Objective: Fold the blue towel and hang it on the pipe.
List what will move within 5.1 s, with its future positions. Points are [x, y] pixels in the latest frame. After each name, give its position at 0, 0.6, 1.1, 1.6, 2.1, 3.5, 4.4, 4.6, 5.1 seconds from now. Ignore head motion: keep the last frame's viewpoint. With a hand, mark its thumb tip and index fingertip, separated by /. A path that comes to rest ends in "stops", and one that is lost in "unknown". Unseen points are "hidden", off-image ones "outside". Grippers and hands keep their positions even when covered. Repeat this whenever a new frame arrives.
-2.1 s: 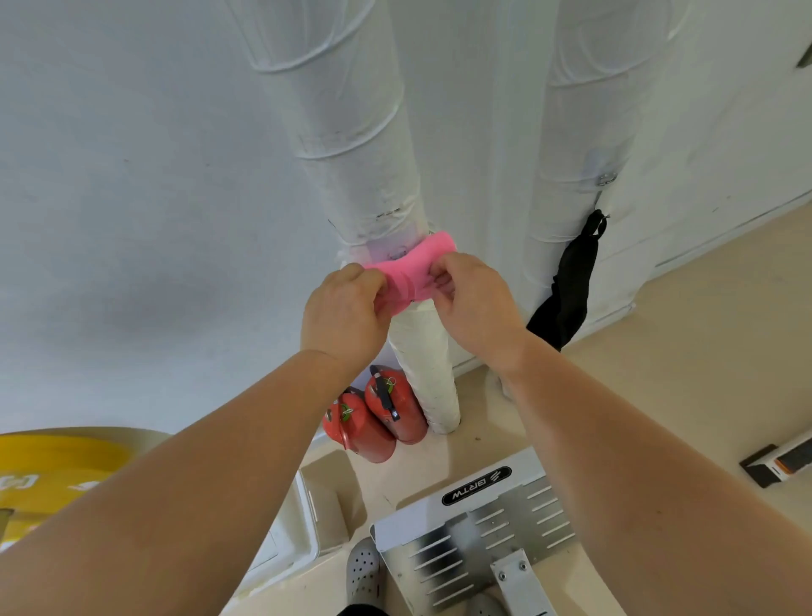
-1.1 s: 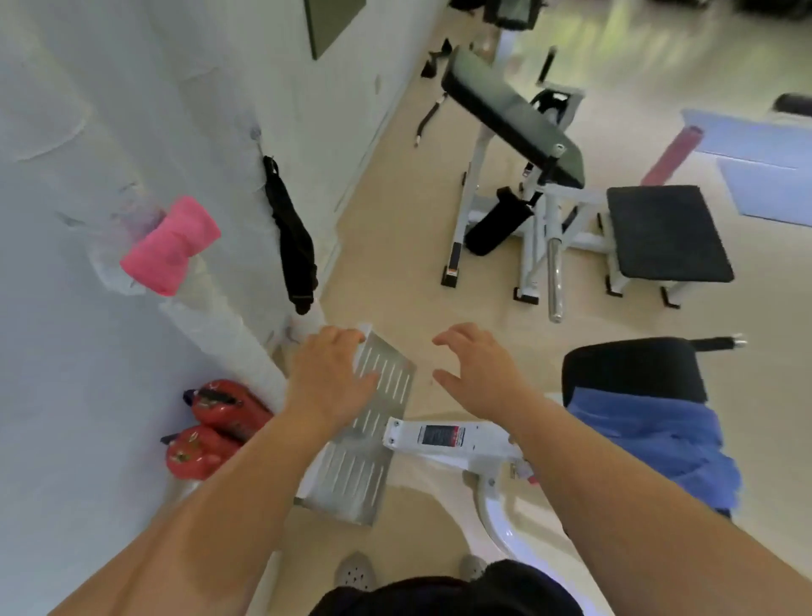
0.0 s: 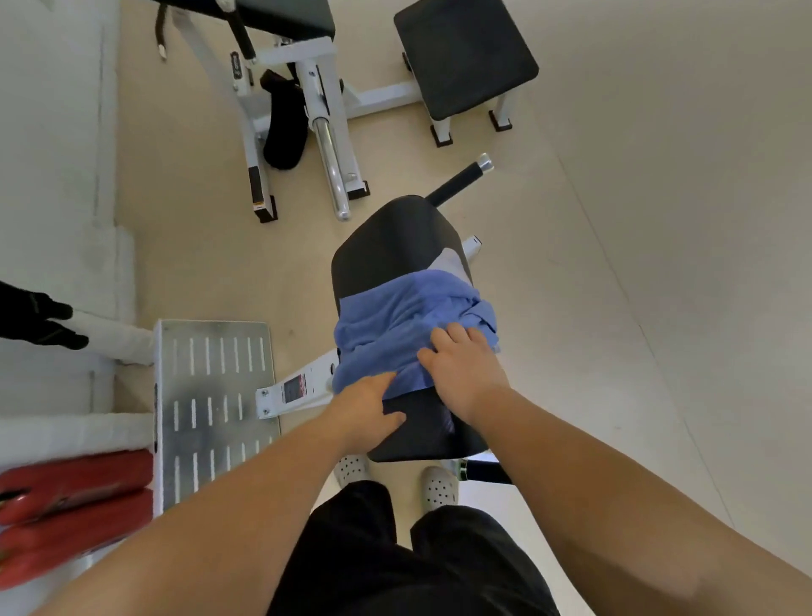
blue towel: [409, 328] [416, 321] [396, 370] [381, 375] [143, 440] outside outside outside outside
left hand: [403, 414]/[399, 380] [407, 373]/[403, 381] [331, 373]/[341, 376] [270, 412]/[265, 426] outside outside outside outside outside
right hand: [432, 367]/[424, 352] [451, 390]/[453, 390] [497, 398]/[508, 415] [536, 333]/[516, 349] [271, 389]/[253, 401] outside outside outside outside

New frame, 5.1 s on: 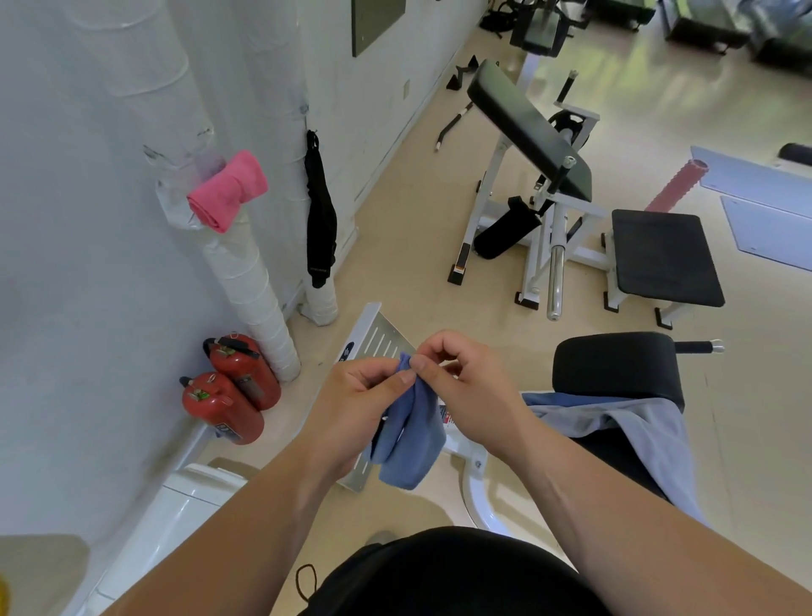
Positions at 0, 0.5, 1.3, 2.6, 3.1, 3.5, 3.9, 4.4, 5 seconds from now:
blue towel: [410, 432] [372, 398] [356, 236] [405, 172] [435, 179] [453, 194] [444, 188] [422, 176] [460, 123]
left hand: [408, 366]/[418, 382] [376, 319]/[385, 340] [239, 157]/[255, 175] [294, 133]/[317, 137] [395, 130]/[416, 135] [413, 131]/[428, 143] [411, 144]/[426, 135] [358, 103]/[374, 102] [438, 62]/[454, 13]
right hand: [413, 359]/[417, 369] [390, 383]/[399, 383] [438, 219]/[471, 224] [470, 104]/[471, 91] [413, 132]/[425, 101] [434, 141]/[435, 95] [450, 146]/[423, 113] [443, 127]/[462, 132] [453, 41]/[473, 24]

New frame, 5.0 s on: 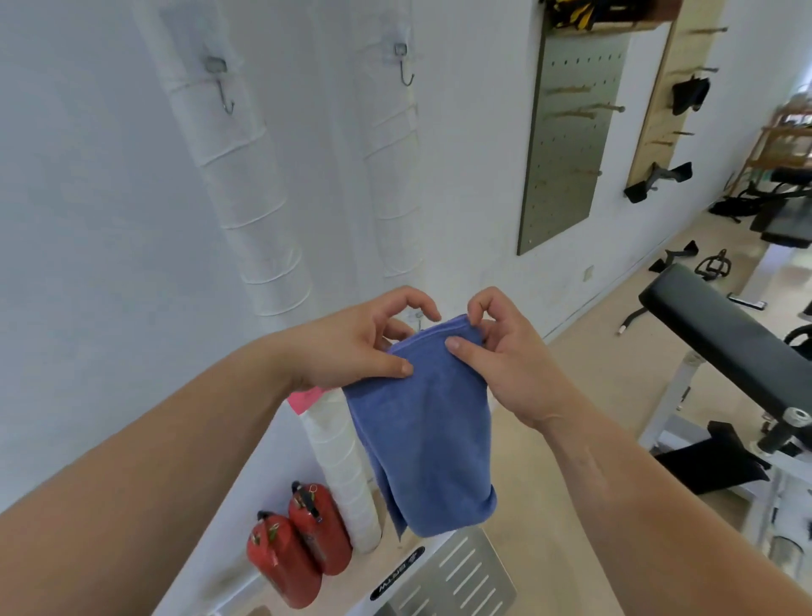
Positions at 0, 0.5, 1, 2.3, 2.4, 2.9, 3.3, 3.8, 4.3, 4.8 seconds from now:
blue towel: [429, 432] [404, 449] [383, 394] [398, 422] [407, 425] [413, 443] [369, 432] [281, 407] [305, 390] [373, 314]
left hand: [412, 367]/[436, 326] [413, 370]/[458, 380] [324, 340]/[365, 313] [305, 372]/[335, 337] [310, 386]/[336, 349] [407, 439]/[421, 396] [352, 430]/[380, 385] [248, 391]/[263, 345] [284, 395]/[268, 363] [353, 327]/[355, 305]
right hand: [452, 339]/[471, 330] [465, 424]/[455, 421] [472, 465]/[460, 464] [476, 466]/[468, 448] [494, 446]/[487, 431] [428, 414]/[427, 388] [382, 394]/[393, 357] [312, 370]/[316, 319] [336, 354]/[332, 311] [407, 300]/[386, 300]

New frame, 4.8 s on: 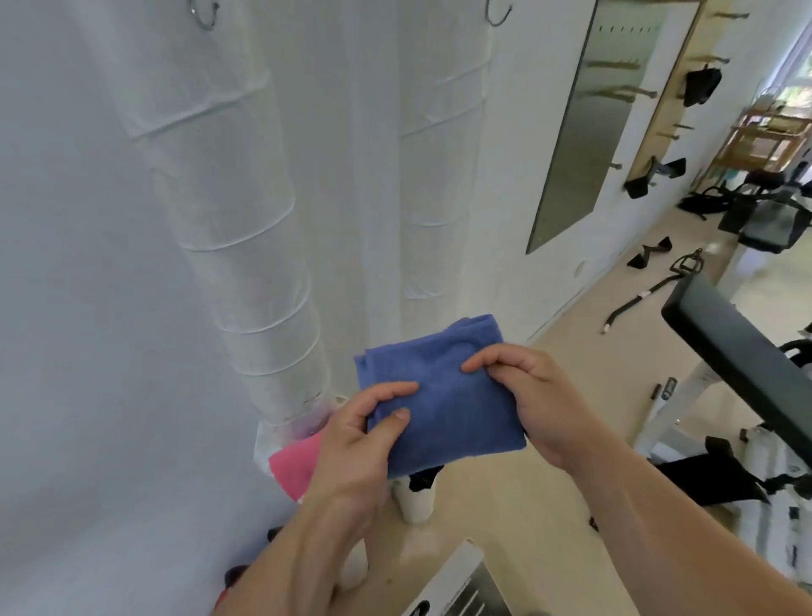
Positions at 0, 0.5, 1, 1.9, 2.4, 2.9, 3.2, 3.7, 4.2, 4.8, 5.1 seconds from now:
blue towel: [440, 396] [561, 293] [574, 225] outside outside outside outside outside outside outside outside
left hand: [406, 414]/[417, 388] [586, 308]/[549, 249] [597, 232]/[594, 203] outside outside outside outside outside outside [504, 75]/outside [397, 240]/[381, 141]
right hand: [487, 371]/[462, 376] [608, 309]/[568, 255] [616, 219]/[602, 200] outside outside outside/[533, 1] outside outside outside [538, 37]/outside [451, 191]/[465, 105]

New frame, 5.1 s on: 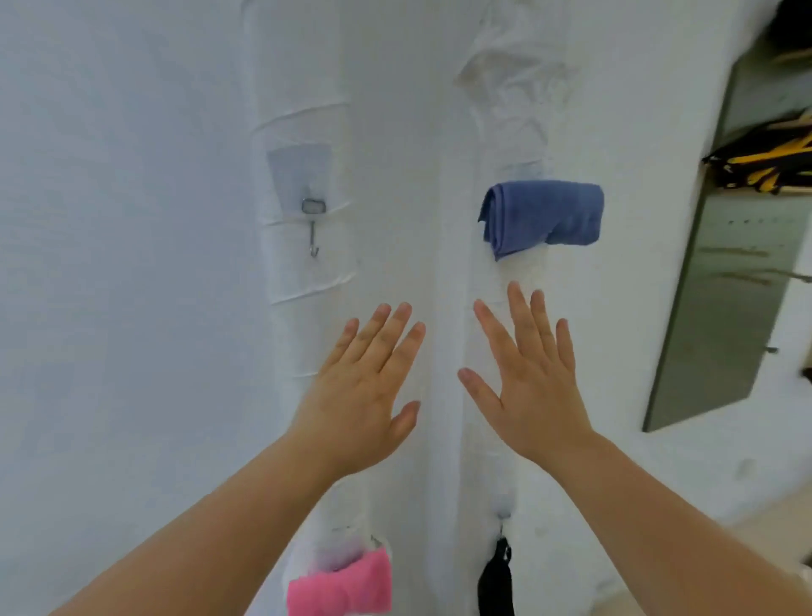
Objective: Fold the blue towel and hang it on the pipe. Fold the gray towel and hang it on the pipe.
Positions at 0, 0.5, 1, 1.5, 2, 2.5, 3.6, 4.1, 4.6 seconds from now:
left hand: [413, 399]/[412, 323] [221, 565]/[254, 451] outside unknown
right hand: [466, 366]/[485, 303] [276, 613]/[328, 500] outside unknown

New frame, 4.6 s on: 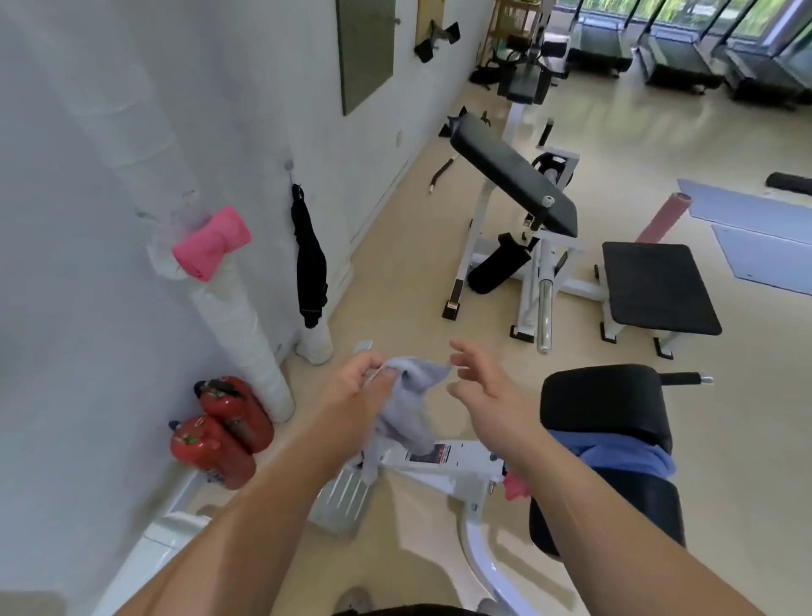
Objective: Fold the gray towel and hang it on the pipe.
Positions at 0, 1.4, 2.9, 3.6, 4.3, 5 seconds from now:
gray towel: [403, 404] [327, 442] [339, 483] [337, 444] [330, 461] [324, 480]
left hand: [390, 365]/[398, 382] [233, 431]/[250, 428] [340, 404]/[354, 424] [325, 415]/[345, 407] [314, 405]/[328, 421] [317, 428]/[343, 439]
right hand: [450, 381]/[445, 345] [411, 368]/[409, 380] [376, 418]/[354, 407] [336, 429]/[341, 403] [337, 417]/[345, 438] [326, 427]/[328, 435]

